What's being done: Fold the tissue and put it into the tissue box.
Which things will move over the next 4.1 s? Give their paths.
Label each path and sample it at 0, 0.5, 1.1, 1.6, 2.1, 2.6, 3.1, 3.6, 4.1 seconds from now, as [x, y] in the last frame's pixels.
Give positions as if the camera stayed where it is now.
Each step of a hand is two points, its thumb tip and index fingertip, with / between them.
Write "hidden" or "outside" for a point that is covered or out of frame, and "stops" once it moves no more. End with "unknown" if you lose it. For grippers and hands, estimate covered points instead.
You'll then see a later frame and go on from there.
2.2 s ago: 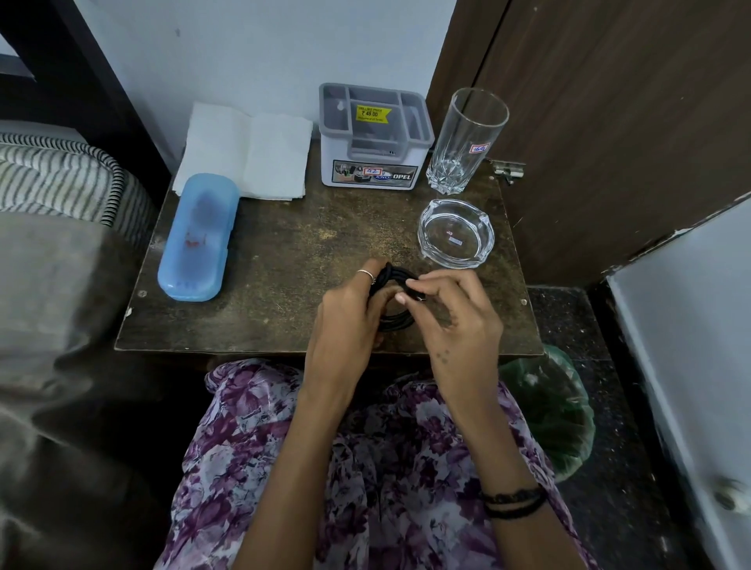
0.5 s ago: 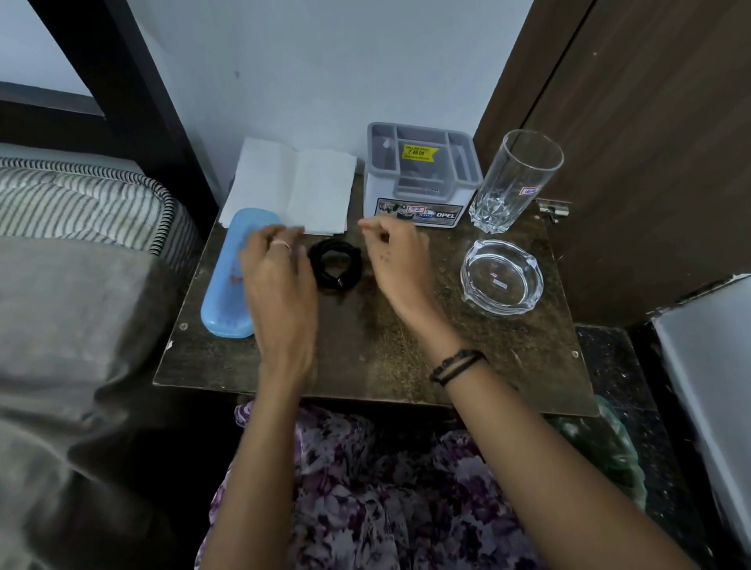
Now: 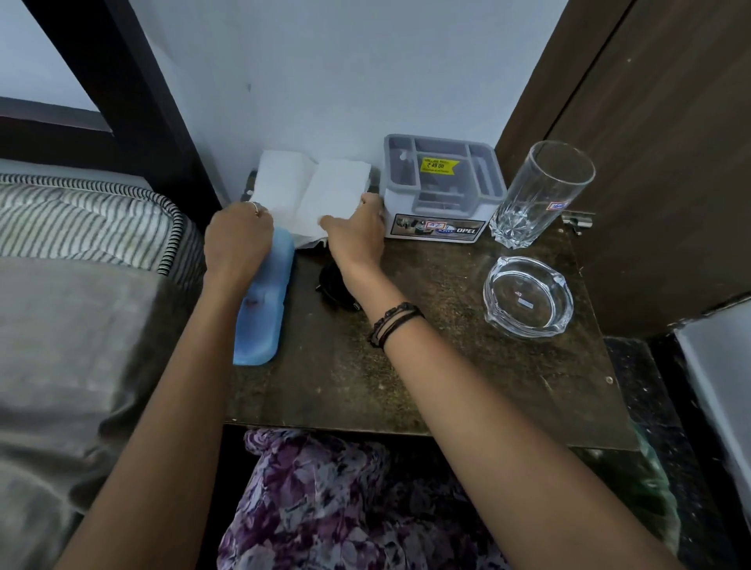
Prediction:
white tissue stack: [307, 197] [366, 145] [436, 348] [441, 353] [447, 357] [439, 350] [438, 353] [434, 346] [448, 351]
left hand: [257, 210]/[254, 224] [302, 174]/[305, 184] [399, 345]/[374, 316] [390, 326]/[391, 314] [450, 339]/[447, 312] [466, 343]/[423, 312] [400, 368]/[383, 295] [426, 358]/[427, 324] [484, 352]/[429, 319]
right hand: [325, 222]/[356, 201] [348, 200]/[383, 171] [462, 361]/[507, 314] [467, 346]/[489, 316] [489, 315]/[471, 331] [469, 333]/[454, 356] [471, 334]/[459, 345] [494, 342]/[489, 340] [491, 333]/[478, 334]

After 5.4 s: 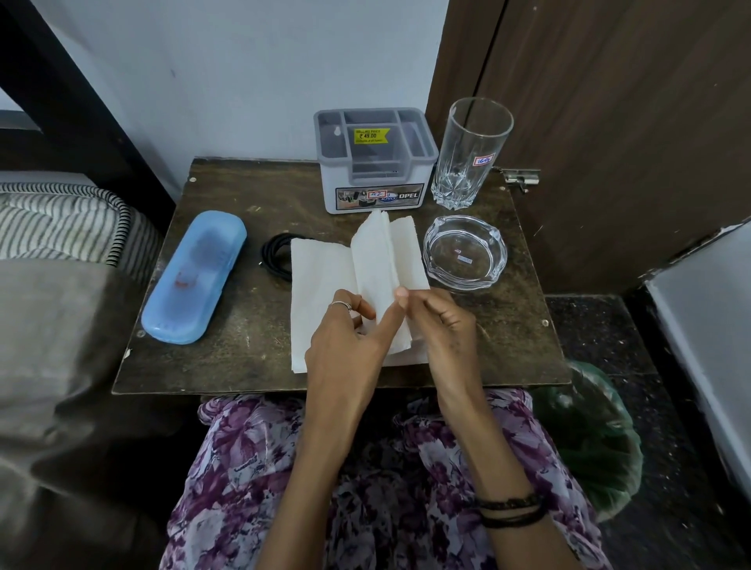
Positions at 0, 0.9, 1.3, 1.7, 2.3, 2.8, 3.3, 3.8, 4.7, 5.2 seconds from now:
white tissue stack: [356, 297] [354, 299] [372, 301] stops
folded white tissues: [381, 276] [391, 295] [394, 292] [409, 261] [414, 173] [376, 69] [377, 93] [374, 104] [378, 110] [378, 110]
left hand: [406, 291]/[380, 313] [354, 321]/[355, 285] [367, 314]/[365, 277] [369, 290]/[373, 269] [371, 235]/[383, 218] [355, 136]/[347, 98] [339, 149]/[340, 140] [357, 138]/[339, 140] [352, 186]/[330, 158] [346, 270]/[318, 257]
right hand: [399, 293]/[388, 296] [409, 290]/[434, 267] [401, 292]/[425, 258] [409, 296]/[418, 256] [422, 234]/[414, 216] [403, 119]/[408, 88] [398, 140]/[403, 110] [400, 136]/[401, 108] [394, 145]/[420, 99] [403, 295]/[390, 285]

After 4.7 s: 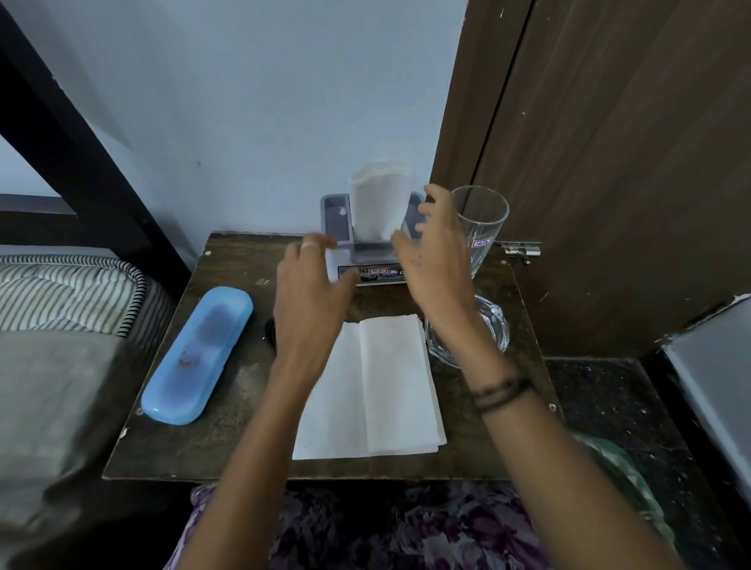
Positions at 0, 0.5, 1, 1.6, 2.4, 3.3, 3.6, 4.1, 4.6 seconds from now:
white tissue stack: [368, 387] [364, 386] [390, 386] [401, 347] [396, 206] [381, 205] [384, 215] stops
left hand: [354, 269]/[334, 242] [345, 353]/[318, 337] [378, 396]/[364, 357] [380, 385]/[389, 349] [367, 256]/[359, 221] [364, 242]/[349, 229] [352, 235]/[348, 234] [352, 231]/[350, 225] [472, 263]/[466, 210]
right hand: [394, 231]/[419, 191] [402, 376]/[390, 364] [421, 389]/[426, 365] [413, 387]/[412, 347] [409, 245]/[406, 235] [394, 245]/[403, 224] [392, 229]/[400, 230] [396, 226]/[401, 224] [474, 250]/[509, 223]

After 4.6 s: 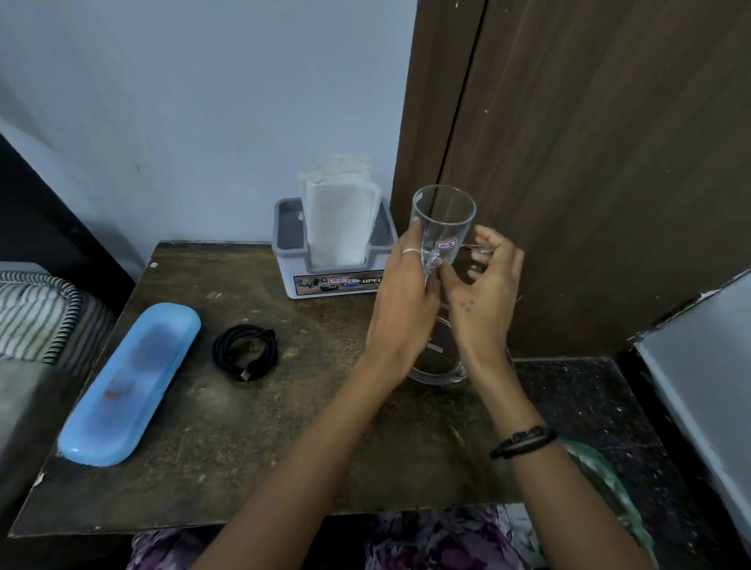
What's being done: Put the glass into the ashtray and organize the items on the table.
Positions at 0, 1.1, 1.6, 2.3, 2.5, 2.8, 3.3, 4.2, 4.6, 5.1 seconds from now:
black data cable: [245, 351] [245, 351] [245, 351] [245, 351] [245, 351] [245, 351] [245, 351] [245, 348] [248, 300] [252, 265]
tall drinking glass: [439, 233] [445, 303] [446, 312] [446, 283] [448, 255] [446, 234] stops
clear glass ashtray: [438, 351] [438, 351] [438, 351] [435, 318] [437, 287] [436, 268] stops
left hand: [437, 271]/[429, 215] [420, 324]/[409, 267] [420, 336]/[400, 282] [415, 341]/[406, 312] [419, 307]/[408, 284] [421, 282]/[408, 265] [342, 321]/[312, 302] [257, 366]/[250, 327] [249, 339]/[236, 304] [247, 323]/[259, 288]
right hand: [438, 256]/[474, 227] [412, 333]/[464, 268] [411, 347]/[463, 281] [437, 355]/[473, 298] [438, 318]/[467, 270] [437, 295]/[463, 254] [397, 329]/[420, 308] [303, 358]/[313, 322] [259, 325]/[252, 299] [261, 308]/[263, 272]

